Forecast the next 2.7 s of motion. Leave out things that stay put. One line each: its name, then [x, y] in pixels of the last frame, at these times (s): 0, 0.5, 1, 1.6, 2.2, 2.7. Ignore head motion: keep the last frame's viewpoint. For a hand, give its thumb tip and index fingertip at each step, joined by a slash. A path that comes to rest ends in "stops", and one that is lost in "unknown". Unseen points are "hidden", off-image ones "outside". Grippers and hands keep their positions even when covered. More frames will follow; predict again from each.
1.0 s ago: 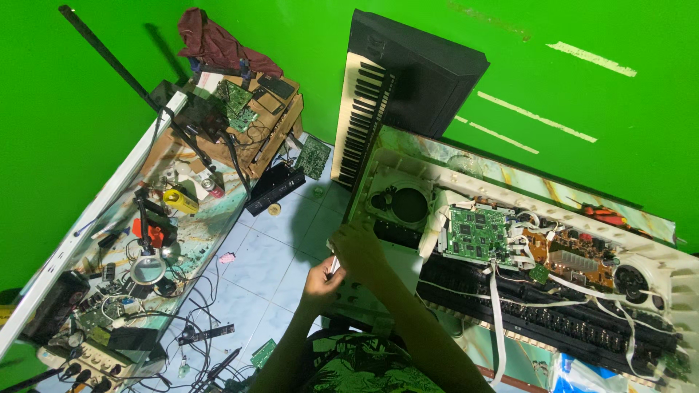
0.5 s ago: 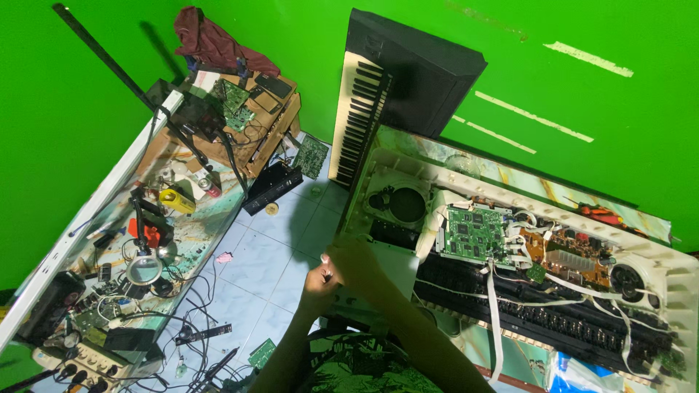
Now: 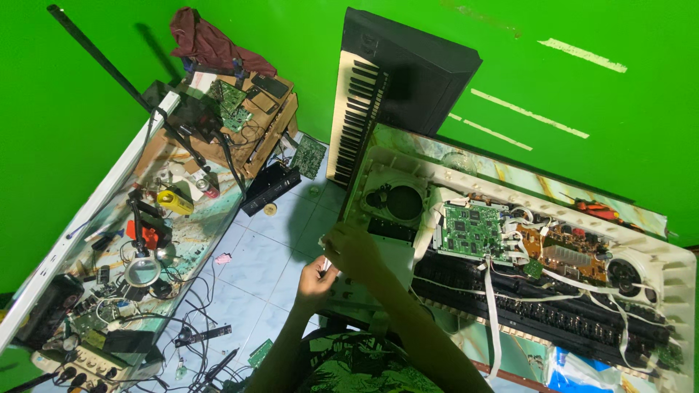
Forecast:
flat white metal plate: [368, 274] [368, 274] [371, 274] [373, 273] [365, 268] [356, 260]
left hand: [338, 265]/[341, 264] [336, 269]/[337, 264] [338, 266]/[340, 266] [334, 269]/[335, 272] [319, 266]/[331, 265] [309, 261]/[322, 264]
right hand: [326, 246]/[327, 242] [329, 252]/[328, 248] [340, 244]/[340, 234] [336, 267]/[333, 258] [339, 251]/[337, 239] [354, 264]/[351, 255]

